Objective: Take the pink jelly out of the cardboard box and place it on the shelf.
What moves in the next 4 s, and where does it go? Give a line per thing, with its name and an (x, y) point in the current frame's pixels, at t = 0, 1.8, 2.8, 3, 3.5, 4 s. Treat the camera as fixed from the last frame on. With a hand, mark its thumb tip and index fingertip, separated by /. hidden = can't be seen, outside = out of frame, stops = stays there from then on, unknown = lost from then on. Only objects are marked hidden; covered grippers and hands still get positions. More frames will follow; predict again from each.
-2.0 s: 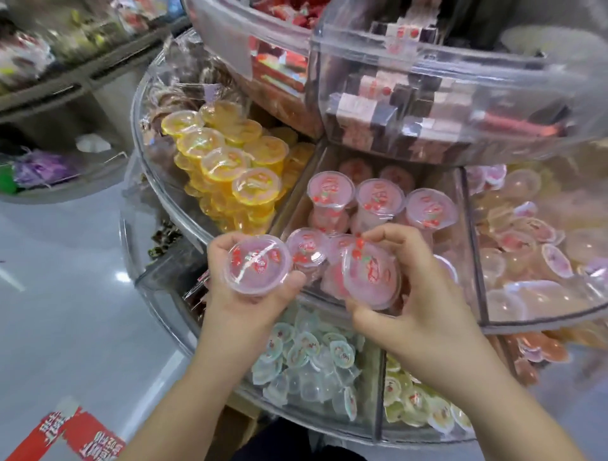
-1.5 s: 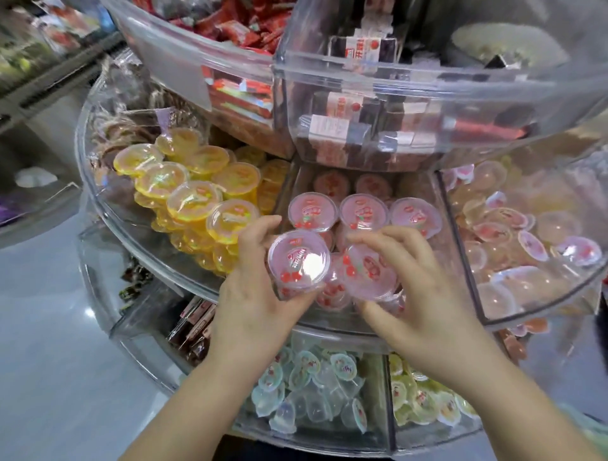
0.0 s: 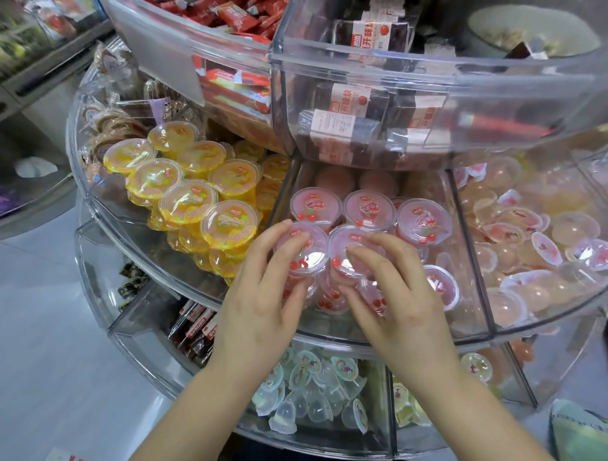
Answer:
pink jelly cup: hidden outside outside outside (434, 323) (412, 265)
pink jelly cup: hidden (217, 456) outside (392, 422) (505, 302) (476, 277)
left hand: (300, 277)/(301, 232) outside outside outside/(284, 455) (471, 362)/(447, 281) (407, 293)/(434, 235)
right hand: (346, 279)/(350, 246) outside/(215, 460) outside/(236, 453) outside/(371, 395) (457, 332)/(482, 264) (464, 308)/(463, 231)

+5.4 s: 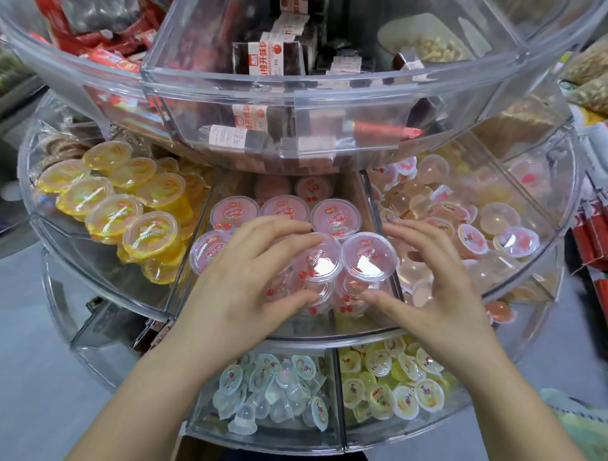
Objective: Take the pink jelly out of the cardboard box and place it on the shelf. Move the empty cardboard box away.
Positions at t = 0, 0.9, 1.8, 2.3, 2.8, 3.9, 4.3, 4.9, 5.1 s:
open brown cardboard box: outside outside outside outside outside (11, 56) (64, 2) outside outside
left hand: (319, 292)/(317, 238) outside outside outside outside outside (30, 10)/outside outside outside
right hand: (353, 291)/(377, 226) outside outside outside outside (49, 59)/(55, 49) (92, 10)/outside outside outside

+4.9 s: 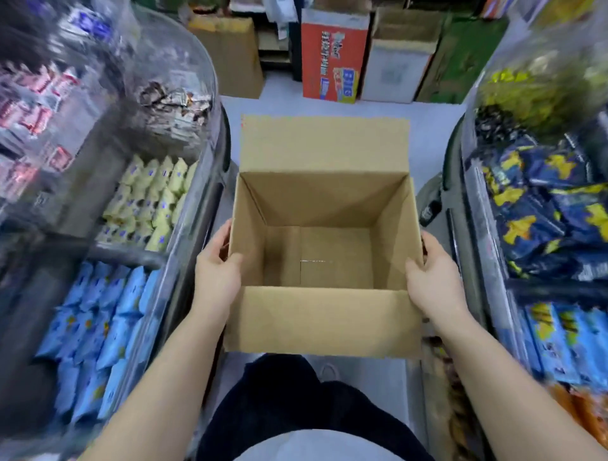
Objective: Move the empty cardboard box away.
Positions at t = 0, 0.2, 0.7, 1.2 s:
open brown cardboard box: (325, 236) (323, 156) (345, 36) (358, 32)
left hand: (238, 260)/(243, 215) (256, 176)/(258, 137) (294, 48)/(297, 25) (322, 42)/(323, 28)
right hand: (412, 261)/(404, 230) (397, 174)/(387, 156) (395, 45)/(392, 38) (391, 32)/(390, 28)

